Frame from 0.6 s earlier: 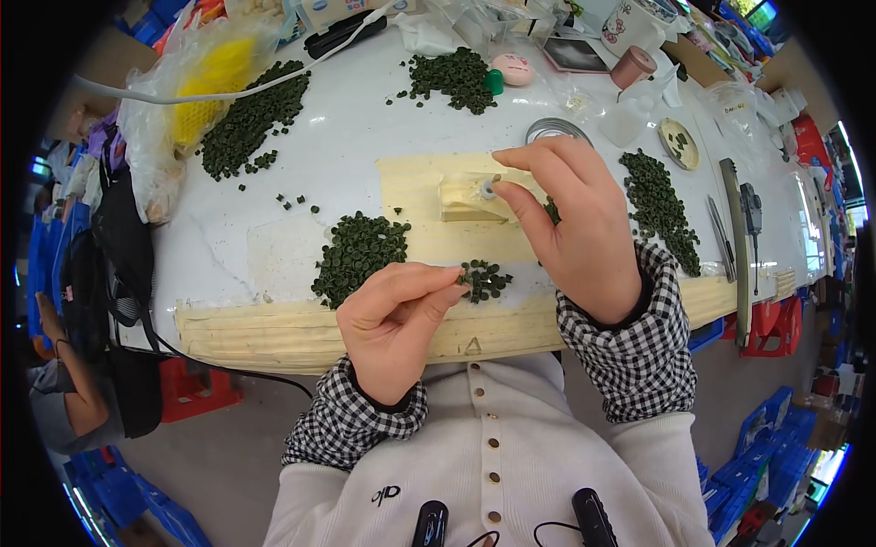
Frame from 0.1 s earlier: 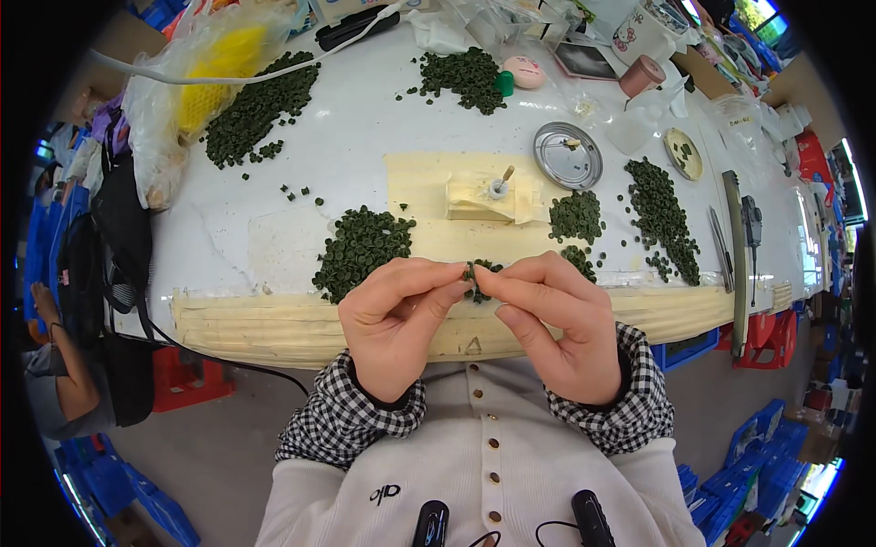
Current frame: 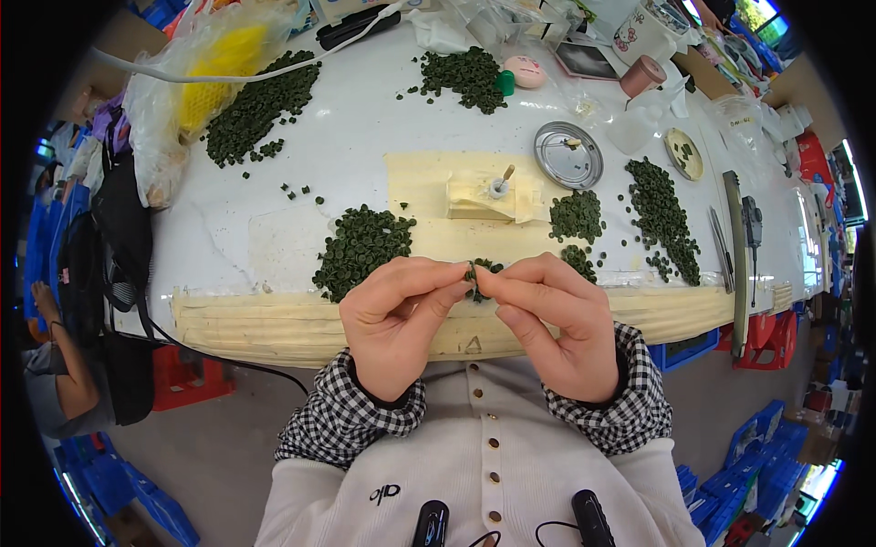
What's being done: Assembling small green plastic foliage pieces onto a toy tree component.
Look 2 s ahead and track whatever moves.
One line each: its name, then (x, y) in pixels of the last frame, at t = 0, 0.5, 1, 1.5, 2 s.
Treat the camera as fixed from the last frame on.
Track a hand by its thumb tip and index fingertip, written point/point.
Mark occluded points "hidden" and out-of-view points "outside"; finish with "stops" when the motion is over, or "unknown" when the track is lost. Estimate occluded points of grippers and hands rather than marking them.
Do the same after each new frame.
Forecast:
small green plastic foliage piece: (471, 272) (439, 282) (389, 217) hidden hidden
left hand: (457, 290)/(461, 265) (421, 294)/(430, 278) (371, 235)/(377, 219) (392, 91)/(385, 87) (403, 91)/(397, 86)
right hand: (504, 312)/(483, 273) (559, 278)/(554, 242) (582, 261)/(575, 237) (597, 268)/(595, 245) (636, 251)/(639, 232)

